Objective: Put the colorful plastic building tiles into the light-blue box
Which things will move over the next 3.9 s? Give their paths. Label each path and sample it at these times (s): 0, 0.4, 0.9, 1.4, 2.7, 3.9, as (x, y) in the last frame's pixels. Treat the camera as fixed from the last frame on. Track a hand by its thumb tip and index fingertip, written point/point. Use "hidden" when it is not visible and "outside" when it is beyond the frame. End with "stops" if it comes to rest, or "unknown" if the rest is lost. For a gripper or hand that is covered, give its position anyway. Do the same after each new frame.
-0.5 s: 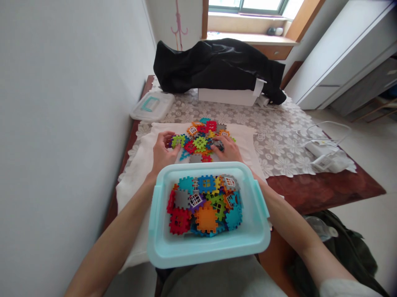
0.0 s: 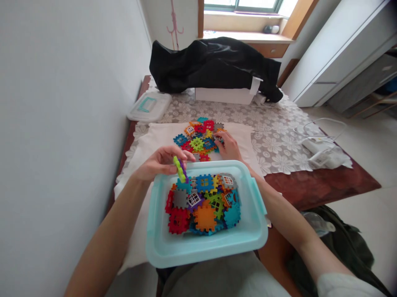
green and purple window tiles: (181, 169) (187, 204) stops
gray tiles with white window: (219, 140) (223, 138) (219, 140) (212, 148) (230, 175) (225, 182)
gray and red tiles: hidden hidden (189, 155) (188, 155) (182, 153) (175, 143)
left hand: (175, 170)/(180, 160) (191, 151)/(189, 140) (194, 159)/(195, 150) (193, 161)/(195, 151) (190, 158)/(189, 142) (185, 144)/(178, 132)
right hand: (216, 141)/(212, 138) (217, 138)/(216, 134) (215, 140)/(214, 138) (209, 143)/(213, 147) (238, 171)/(227, 170) (201, 165)/(196, 152)

